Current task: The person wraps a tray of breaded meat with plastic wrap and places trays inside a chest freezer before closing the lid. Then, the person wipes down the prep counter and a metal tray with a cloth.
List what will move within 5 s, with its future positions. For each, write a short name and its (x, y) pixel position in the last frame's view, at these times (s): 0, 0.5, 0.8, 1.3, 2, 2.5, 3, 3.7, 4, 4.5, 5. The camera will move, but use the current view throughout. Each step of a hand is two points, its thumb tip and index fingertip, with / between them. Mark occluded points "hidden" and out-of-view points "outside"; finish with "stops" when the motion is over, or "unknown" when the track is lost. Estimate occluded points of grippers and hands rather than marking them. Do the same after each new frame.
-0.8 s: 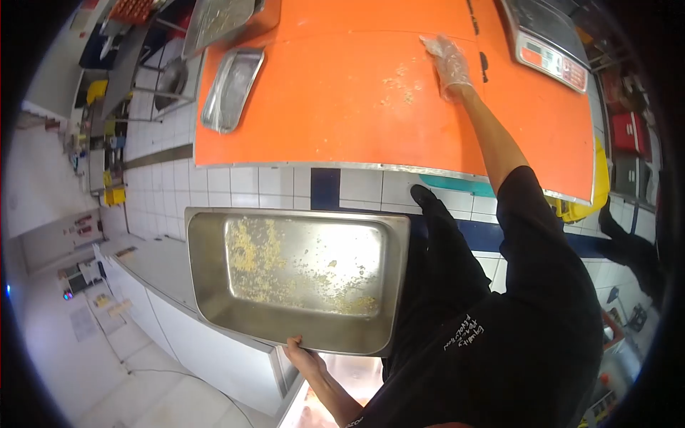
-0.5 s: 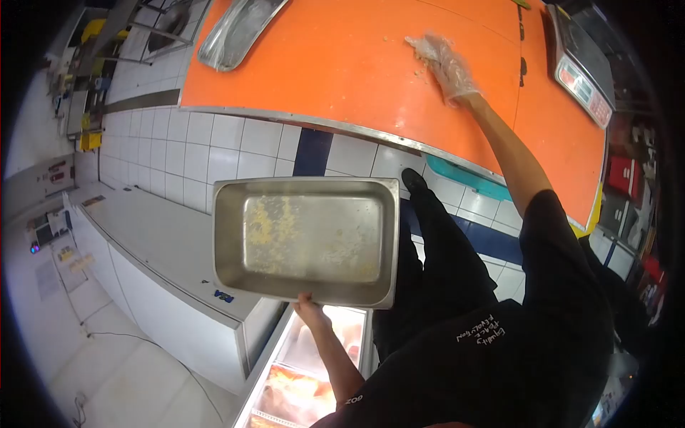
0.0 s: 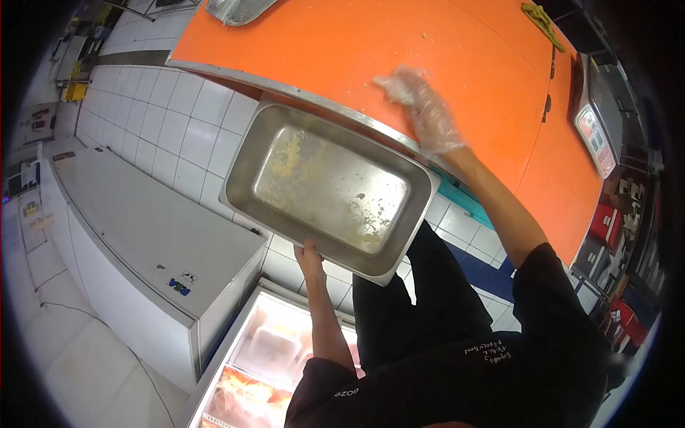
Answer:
large deep steel pan: (330, 189) (329, 187) (332, 185) (326, 181) (329, 183) (328, 184) (332, 188) (338, 195) (343, 199) (301, 222) (181, 215)
crumpled white wiping cloth: (395, 89) (433, 33) outside (375, 4) (374, 26) (350, 128) outside (442, 62) (482, 95) (288, 218) (195, 192)
left hand: (311, 240)/(309, 236) (304, 235)/(302, 230) (308, 235)/(307, 233) (311, 233)/(311, 233) (311, 234)/(306, 235) (310, 234)/(306, 234) (313, 240)/(309, 242) (325, 243)/(319, 241) (326, 245)/(318, 242) (283, 273)/(282, 264) (177, 271)/(178, 266)
right hand: (406, 102)/(396, 78) (456, 48)/(430, 29) (428, 4)/outside (392, 4)/(368, 7) (387, 20)/(362, 22) (356, 129)/(342, 120) outside (450, 75)/(429, 66) (500, 97)/(483, 83) (308, 231)/(289, 211) (157, 193)/(150, 172)

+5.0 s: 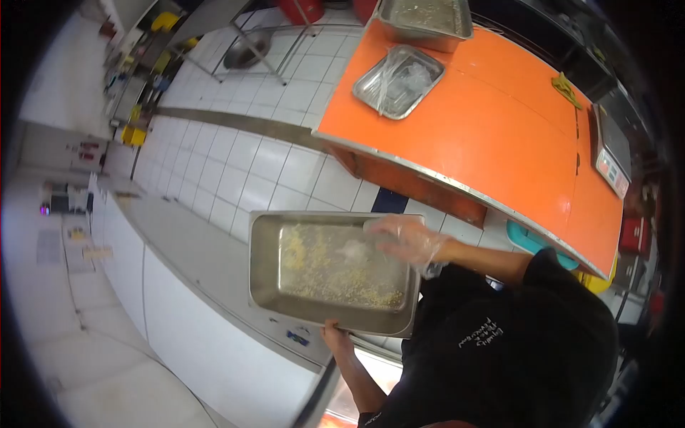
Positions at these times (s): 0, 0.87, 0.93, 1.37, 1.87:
large deep steel pan: (336, 271) (252, 146) (258, 140) (271, 130) (251, 125)
crumpled white wiping cloth: (352, 251) (265, 139) (271, 137) (293, 127) (268, 111)
left hand: (332, 318)/(328, 315) (240, 170)/(249, 166) (240, 168)/(248, 164) (236, 181)/(245, 177) (249, 243)/(257, 247)
right hand: (385, 246)/(374, 229) (280, 200)/(289, 204) (283, 205)/(288, 210) (315, 205)/(332, 196) (285, 147)/(290, 152)

